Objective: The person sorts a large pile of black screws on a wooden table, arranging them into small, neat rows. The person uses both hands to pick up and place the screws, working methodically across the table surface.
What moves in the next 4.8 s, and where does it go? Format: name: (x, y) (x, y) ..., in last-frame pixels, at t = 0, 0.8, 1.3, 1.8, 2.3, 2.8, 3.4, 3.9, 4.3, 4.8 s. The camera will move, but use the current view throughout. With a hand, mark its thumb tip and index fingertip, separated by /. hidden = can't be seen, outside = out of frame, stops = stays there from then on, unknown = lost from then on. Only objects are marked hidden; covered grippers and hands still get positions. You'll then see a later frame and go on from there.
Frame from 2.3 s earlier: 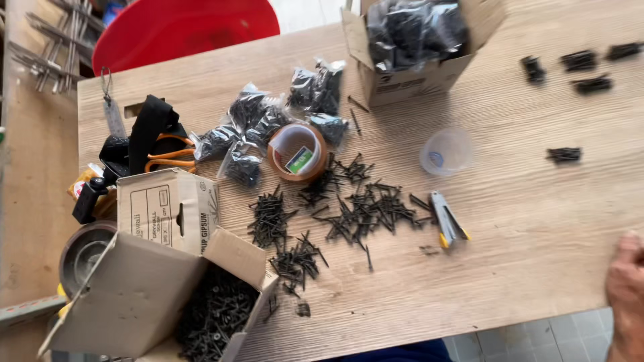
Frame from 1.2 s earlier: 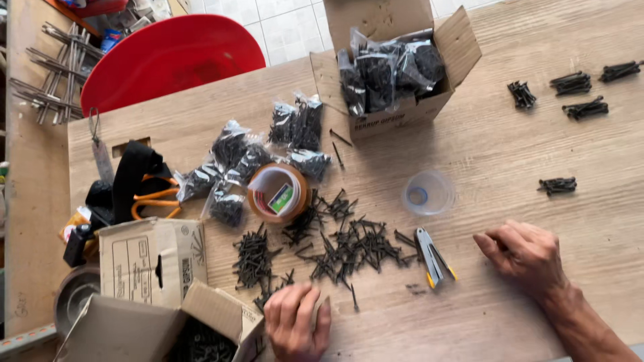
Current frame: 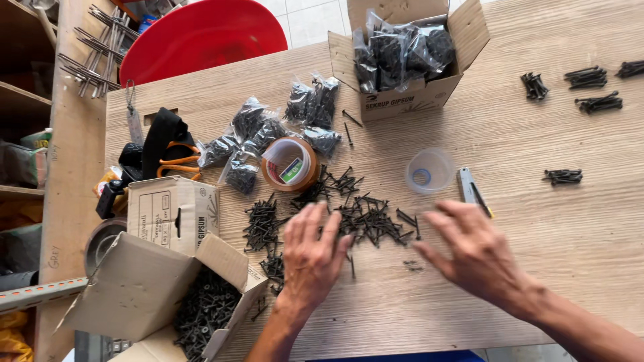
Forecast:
large pile of black screws: (312, 211) (298, 224) (308, 220) stops
small bunch of black screws: hidden hidden (406, 235) (416, 240) (413, 240) (409, 240) (404, 251) (400, 261) (405, 244) (412, 223)
left hand: (351, 235)/(335, 211) (378, 262)/(375, 230) (384, 248)/(386, 235) (397, 251)/(391, 232) (405, 244)/(405, 227) (387, 238)/(389, 208) (405, 264)/(412, 263) (388, 273)/(400, 263) (396, 278)/(404, 269) (392, 276)/(403, 267)
right hand: (412, 247)/(426, 214) (405, 243)/(402, 227) (428, 237)/(407, 221) (424, 242)/(424, 240) (429, 243)/(419, 236) (421, 237)/(411, 230) (379, 222)/(385, 222) (413, 262)/(410, 256) (381, 239)/(369, 232) (411, 228)/(409, 216)

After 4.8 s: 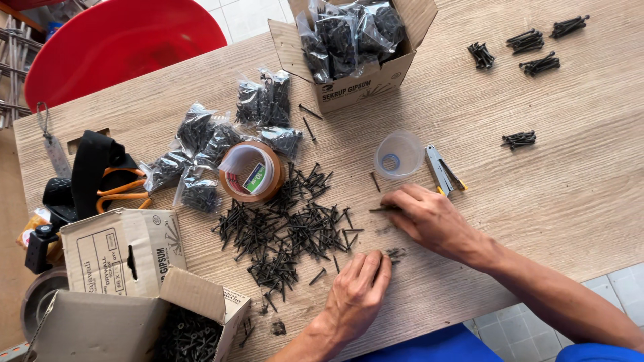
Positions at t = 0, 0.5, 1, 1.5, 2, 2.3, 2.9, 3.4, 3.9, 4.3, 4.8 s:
small bunch of black screws: (388, 209) (389, 255) (387, 261) (389, 258) (387, 229) (385, 213) (387, 235) (389, 262) (398, 265) (461, 218) (538, 159)
left hand: (378, 268)/(387, 257) (381, 268)/(389, 258) (380, 269)/(388, 259) (382, 272)/(389, 260) (382, 269)/(389, 260) (383, 270)/(389, 261) (381, 268)/(391, 256) (385, 274)/(383, 239) (391, 276)/(394, 248) (460, 252)/(474, 232) (512, 178)/(523, 164)
right hand: (388, 215)/(384, 203) (369, 237)/(378, 205) (391, 201)/(375, 188) (386, 221)/(381, 212) (368, 222)/(373, 219) (381, 223)/(389, 201) (383, 238)/(378, 228) (396, 274)/(385, 247) (404, 269)/(397, 251) (479, 247)/(469, 235) (528, 167)/(525, 158)

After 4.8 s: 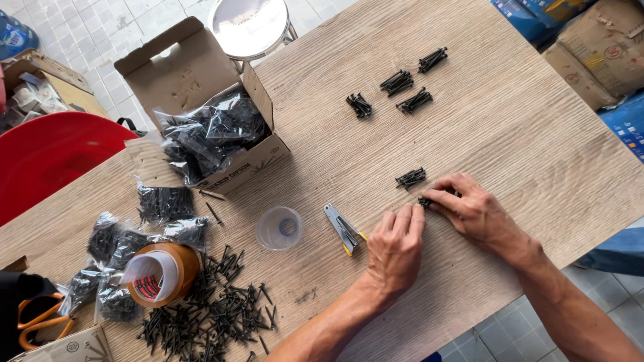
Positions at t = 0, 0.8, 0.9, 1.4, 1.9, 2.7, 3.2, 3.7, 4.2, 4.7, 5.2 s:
small bunch of black screws: hidden hidden hidden hidden hidden (295, 293) (293, 300) (290, 303) (304, 312) (304, 318) (306, 321)
left hand: (414, 219)/(419, 205) (409, 248)/(405, 260) (401, 290)/(395, 279) outside/(326, 296) (235, 257)/(223, 231) (267, 324)/(259, 310) (282, 320)/(282, 306) (278, 328)/(287, 318) (306, 328)/(293, 314) (311, 339)/(295, 311) (292, 329)/(295, 320)
right hand: (427, 205)/(423, 195) (438, 216)/(427, 190) (437, 219)/(427, 190) (423, 239)/(418, 216) (342, 292)/(332, 286) (301, 308)/(288, 291) (312, 308)/(298, 291) (327, 293)/(335, 291) (315, 295)/(309, 291) (305, 325)/(305, 309) (311, 328)/(303, 310)

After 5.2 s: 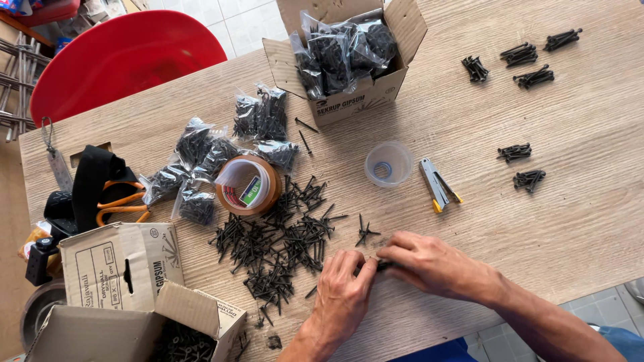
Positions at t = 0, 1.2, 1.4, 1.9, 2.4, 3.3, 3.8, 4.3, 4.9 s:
small bunch of black screws: (382, 264) (380, 268) (380, 268) (380, 268) (372, 266) (394, 268) (547, 218) (562, 214) (564, 209)
left hand: (370, 267)/(374, 260) (375, 245)/(366, 220) (366, 236)/(363, 237) (368, 243)/(365, 223) (364, 277)/(354, 240) (388, 281)/(389, 251) (513, 264)/(514, 238) (527, 253)/(540, 222) (522, 251)/(528, 232)
right hand: (385, 273)/(378, 255) (389, 209)/(387, 188) (395, 202)/(393, 187) (379, 244)/(370, 226) (371, 260)/(367, 237) (405, 271)/(399, 262) (538, 227)/(548, 215) (545, 225)/(559, 207) (549, 227)/(546, 211)

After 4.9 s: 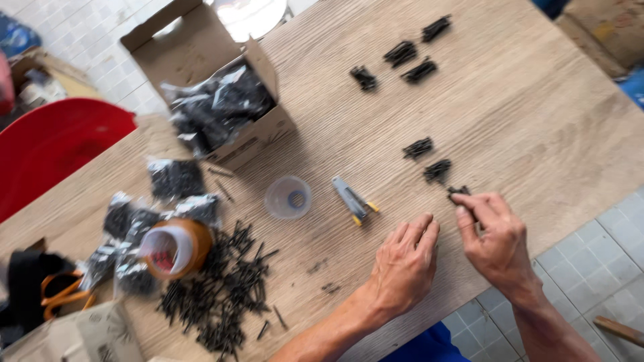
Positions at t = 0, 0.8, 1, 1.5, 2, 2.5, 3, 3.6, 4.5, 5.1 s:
small bunch of black screws: (459, 194) (449, 203) stops
small bunch of black screws: hidden (262, 260) (295, 255) (297, 259) (296, 262) (298, 262) (298, 264) (299, 266) (300, 264) (294, 272)
left hand: (434, 242)/(437, 222) (250, 281)/(242, 265) (256, 279)/(253, 264) (301, 280)/(275, 237) (298, 276)/(279, 244) (297, 275)/(281, 247) (297, 279)/(286, 256) (294, 279)/(288, 272) (296, 277)/(287, 250) (292, 288)/(295, 280)
right hand: (459, 210)/(454, 195) (272, 262)/(264, 249) (304, 257)/(287, 247) (311, 269)/(290, 246) (311, 268)/(300, 254) (309, 266)/(309, 257) (310, 270)/(307, 261) (313, 274)/(311, 262) (317, 270)/(294, 250) (301, 256)/(290, 253)

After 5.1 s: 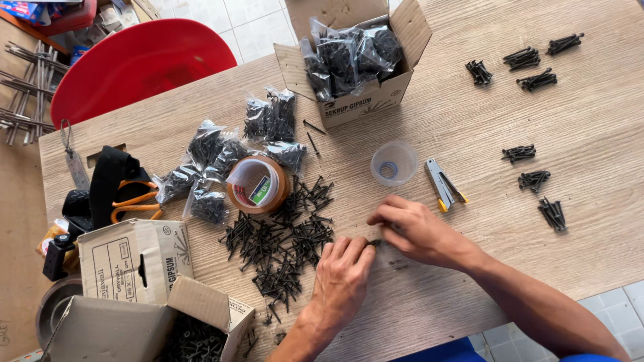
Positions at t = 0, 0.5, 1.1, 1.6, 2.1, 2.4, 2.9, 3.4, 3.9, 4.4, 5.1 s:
small bunch of black screws: (372, 242) (376, 254) (385, 259) (386, 260) (386, 260) (387, 261) (387, 261) (387, 262) (395, 267) (393, 266) (410, 271)
left hand: (367, 256)/(370, 250) (370, 268)/(373, 269) (377, 273)/(378, 274) (378, 274)/(379, 276) (380, 273)/(379, 277) (380, 275)/(379, 278) (379, 274)/(379, 278) (378, 274)/(379, 278) (385, 277)/(389, 278) (384, 279)/(389, 236) (407, 273)/(414, 260)
right hand: (379, 229)/(367, 224) (344, 214)/(344, 204) (377, 229)/(376, 214) (387, 231)/(380, 212) (394, 222)/(381, 215) (390, 222)/(376, 217) (378, 220)/(379, 211) (391, 219)/(385, 210) (391, 228)/(388, 217) (403, 264)/(391, 247) (423, 272)/(415, 264)

